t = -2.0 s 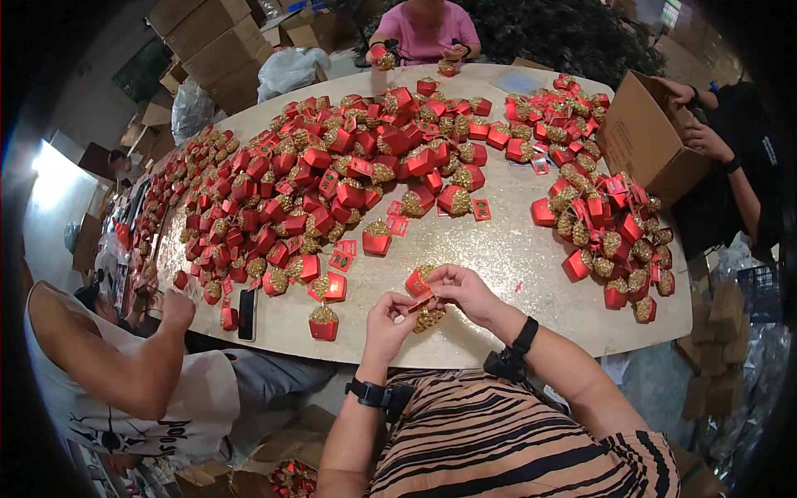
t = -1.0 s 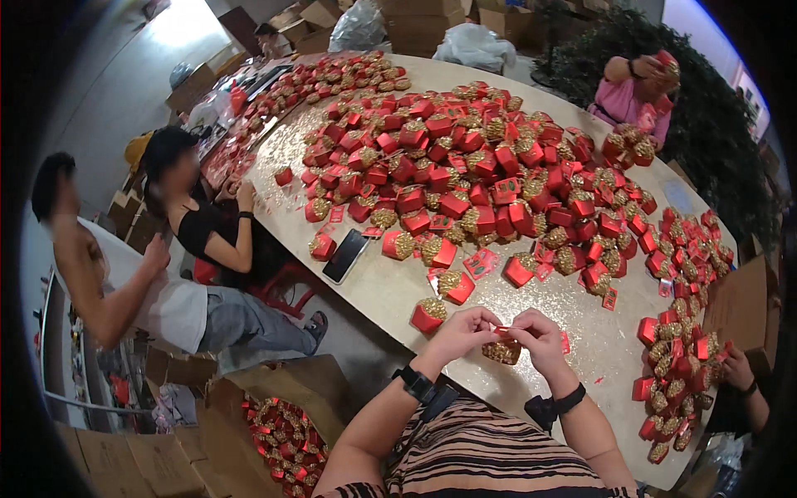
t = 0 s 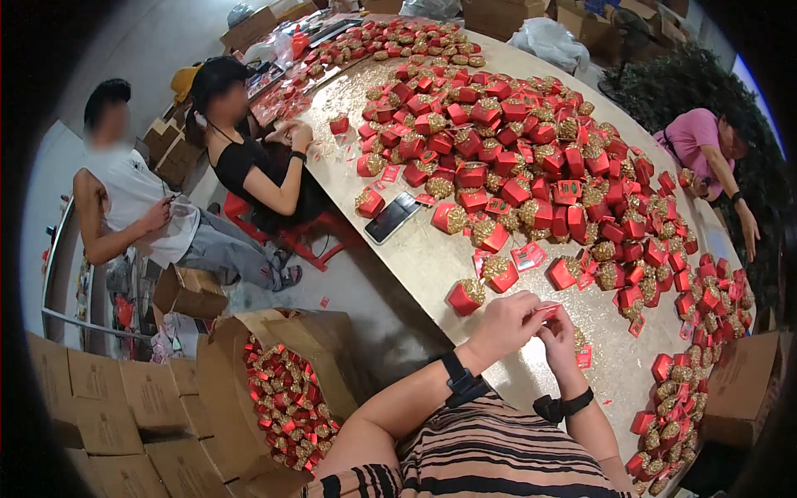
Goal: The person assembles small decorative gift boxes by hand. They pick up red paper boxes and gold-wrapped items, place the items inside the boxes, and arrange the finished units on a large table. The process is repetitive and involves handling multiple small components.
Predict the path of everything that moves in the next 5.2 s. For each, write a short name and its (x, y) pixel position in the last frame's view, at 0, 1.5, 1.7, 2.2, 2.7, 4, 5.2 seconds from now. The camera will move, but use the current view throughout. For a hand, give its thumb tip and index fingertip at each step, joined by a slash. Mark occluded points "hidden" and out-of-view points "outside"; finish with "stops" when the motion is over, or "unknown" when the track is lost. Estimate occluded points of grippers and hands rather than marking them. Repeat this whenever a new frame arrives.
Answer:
bunch of red and gold tagged ornaments: (554, 324) hidden hidden hidden (523, 354) (480, 335) (480, 330)
left hand: (544, 313)/(537, 311) (534, 380)/(534, 372) (530, 390)/(529, 383) (524, 391)/(520, 383) (533, 358)/(541, 345) (478, 315)/(497, 322) (482, 317)/(489, 321)
right hand: (534, 325)/(538, 312) (563, 350)/(557, 347) (556, 358)/(550, 349) (560, 360)/(553, 348) (565, 350)/(555, 331) (574, 340)/(578, 342) (522, 305)/(520, 294)

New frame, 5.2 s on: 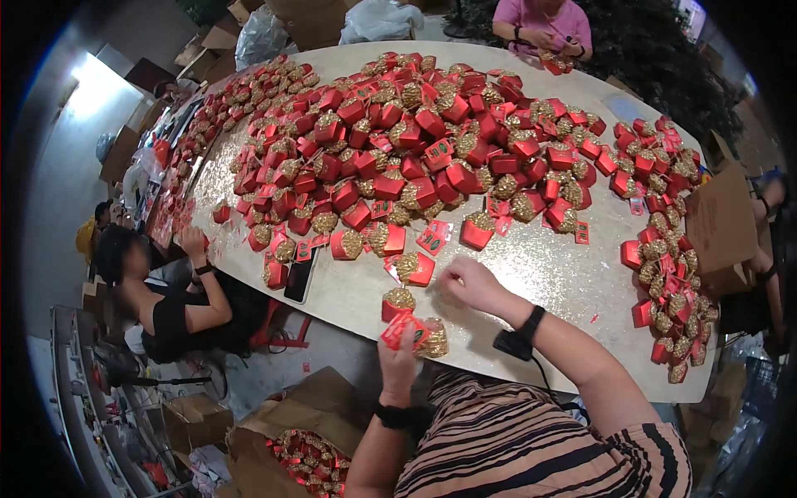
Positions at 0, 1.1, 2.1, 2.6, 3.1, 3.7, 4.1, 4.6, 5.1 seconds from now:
bunch of red and gold tagged ornaments: (418, 336) (414, 323) (394, 342) (392, 338) (391, 331) (390, 310) (444, 327) (463, 346) (468, 373)
red and gold fries-box ornament: (398, 304) (398, 304) (395, 297) (396, 295) (397, 296) (395, 276) hidden hidden hidden
left hand: (412, 324)/(424, 323) (401, 311)/(413, 309) (379, 332)/(390, 338) (371, 326)/(382, 325) (375, 318)/(384, 317) (395, 306)/(400, 302) (445, 304)/(446, 289) (454, 319)/(457, 305) (456, 338)/(478, 310)
right hand: (450, 287)/(443, 277) (423, 299)/(413, 281) (417, 272)/(421, 266) (421, 269)/(423, 266) (417, 277)/(424, 270) (443, 283)/(433, 278) (464, 284)/(451, 270) (494, 311)/(491, 305) (492, 335)/(486, 331)

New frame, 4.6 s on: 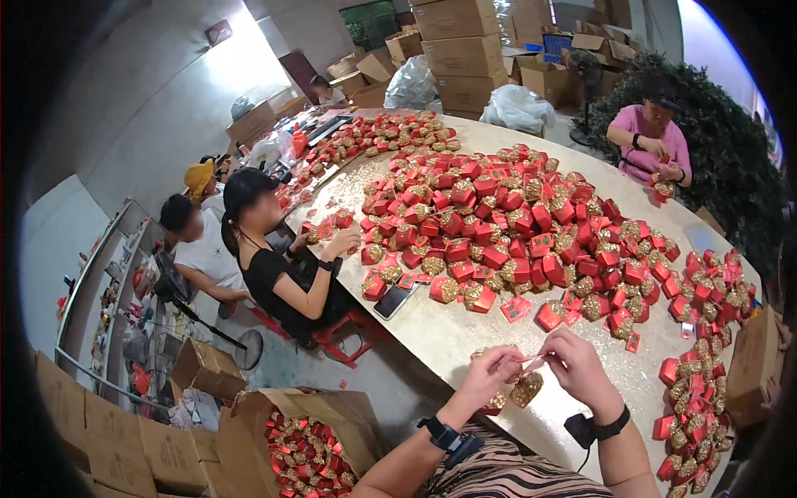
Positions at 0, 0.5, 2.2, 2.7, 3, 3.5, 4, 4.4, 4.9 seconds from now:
bunch of red and gold tagged ornaments: (513, 385) (512, 398) (454, 295) (470, 299) (480, 296) (478, 283) (465, 286) (465, 285) (444, 316)
left hand: (514, 363)/(519, 356) (517, 363)/(535, 358) (466, 265)/(484, 284) (490, 279)/(507, 293) (505, 292)/(513, 304) (484, 287)/(492, 270) (477, 290)/(479, 276) (477, 294)/(478, 282) (450, 299)/(451, 301)
right hand: (547, 361)/(547, 354) (541, 372)/(540, 364) (462, 273)/(468, 255) (478, 305)/(489, 271) (486, 303)/(501, 272) (471, 286)/(487, 258) (460, 286)/(480, 269) (459, 293)/(479, 273) (520, 316)/(532, 310)

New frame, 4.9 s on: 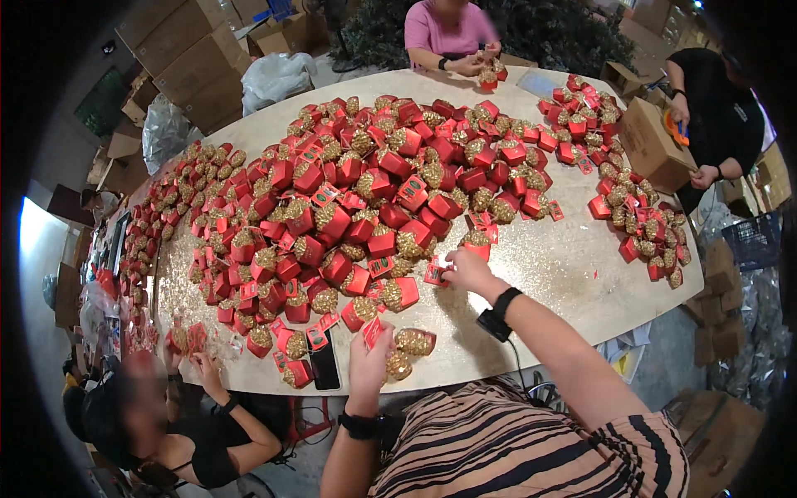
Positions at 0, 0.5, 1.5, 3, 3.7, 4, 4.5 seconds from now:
bunch of red and gold tagged ornaments: (398, 349) (395, 353) (456, 315) (496, 311) (419, 349) (414, 363) (445, 361)
red printed paper tag: (437, 274) (439, 277) (464, 285) (512, 262) hidden hidden hidden
red and gold fries-box ornament: hidden hidden hidden hidden (451, 309) (440, 298) (456, 337)
left hand: (388, 329)/(389, 329) (390, 340)/(388, 336) (449, 292)/(446, 279) (488, 288)/(477, 276) (391, 337)/(401, 330) (379, 351)/(380, 343) (413, 323)/(424, 319)
right hand: (445, 273)/(449, 257) (440, 279)/(447, 268) (473, 272)/(465, 278) (526, 238)/(525, 240) (469, 313)/(472, 286) (437, 317)/(439, 282) (476, 357)/(447, 332)

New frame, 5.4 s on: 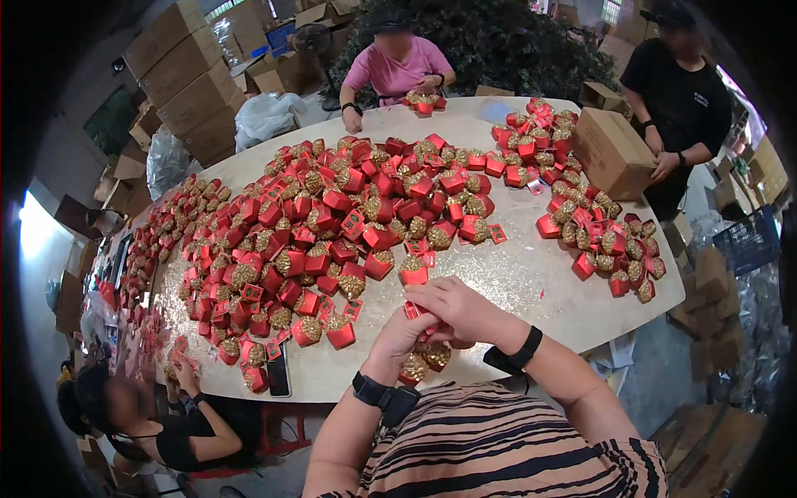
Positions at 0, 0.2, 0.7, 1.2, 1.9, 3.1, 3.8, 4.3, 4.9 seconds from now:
bunch of red and gold tagged ornaments: (426, 349) (428, 344) (422, 310) (425, 307) (442, 314) (448, 309) (447, 337) (476, 352) (491, 334)
left hand: (438, 316)/(441, 302) (441, 313)/(446, 299) (440, 310)/(434, 288) (441, 306)/(432, 282) (451, 315)/(445, 286) (462, 311)/(450, 287) (444, 307)/(447, 299) (470, 324)/(468, 311) (475, 315)/(476, 321)
right hand: (434, 334)/(410, 298) (435, 330)/(416, 288) (421, 319)/(425, 272) (423, 317)/(429, 275) (452, 313)/(446, 288) (463, 298)/(458, 279) (446, 337)/(435, 288) (465, 347)/(450, 306) (555, 319)/(554, 318)

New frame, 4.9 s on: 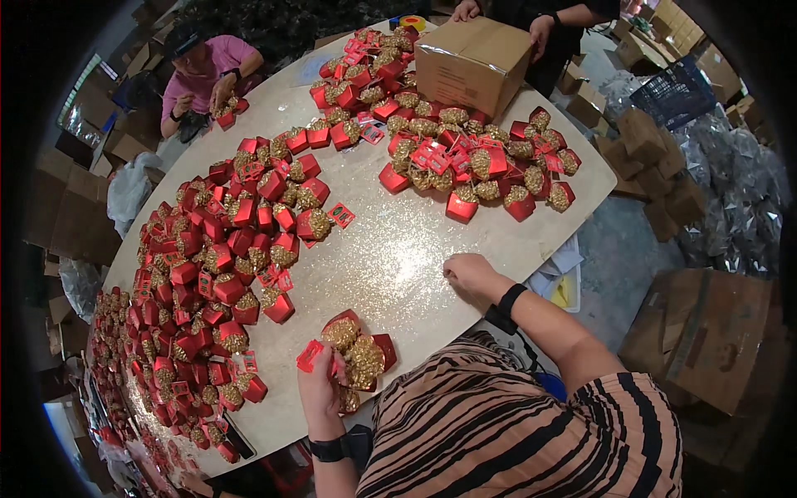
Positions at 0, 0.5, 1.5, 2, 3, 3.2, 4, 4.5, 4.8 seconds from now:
left hand: (326, 346)/(333, 349) (333, 333)/(339, 332) (340, 334)/(345, 330) (346, 328)/(349, 321) (331, 337)/(333, 330) (331, 341)/(336, 332) (340, 330)/(344, 321) (332, 335)/(335, 336) (333, 336)/(335, 336)
right hand: (452, 276)/(451, 274) (421, 254)/(425, 258) (440, 249)/(444, 250) (399, 271)/(400, 273) (433, 260)/(437, 258) (428, 255)/(433, 257) (366, 288)/(367, 288) (326, 336)/(324, 327) (324, 332)/(323, 322)

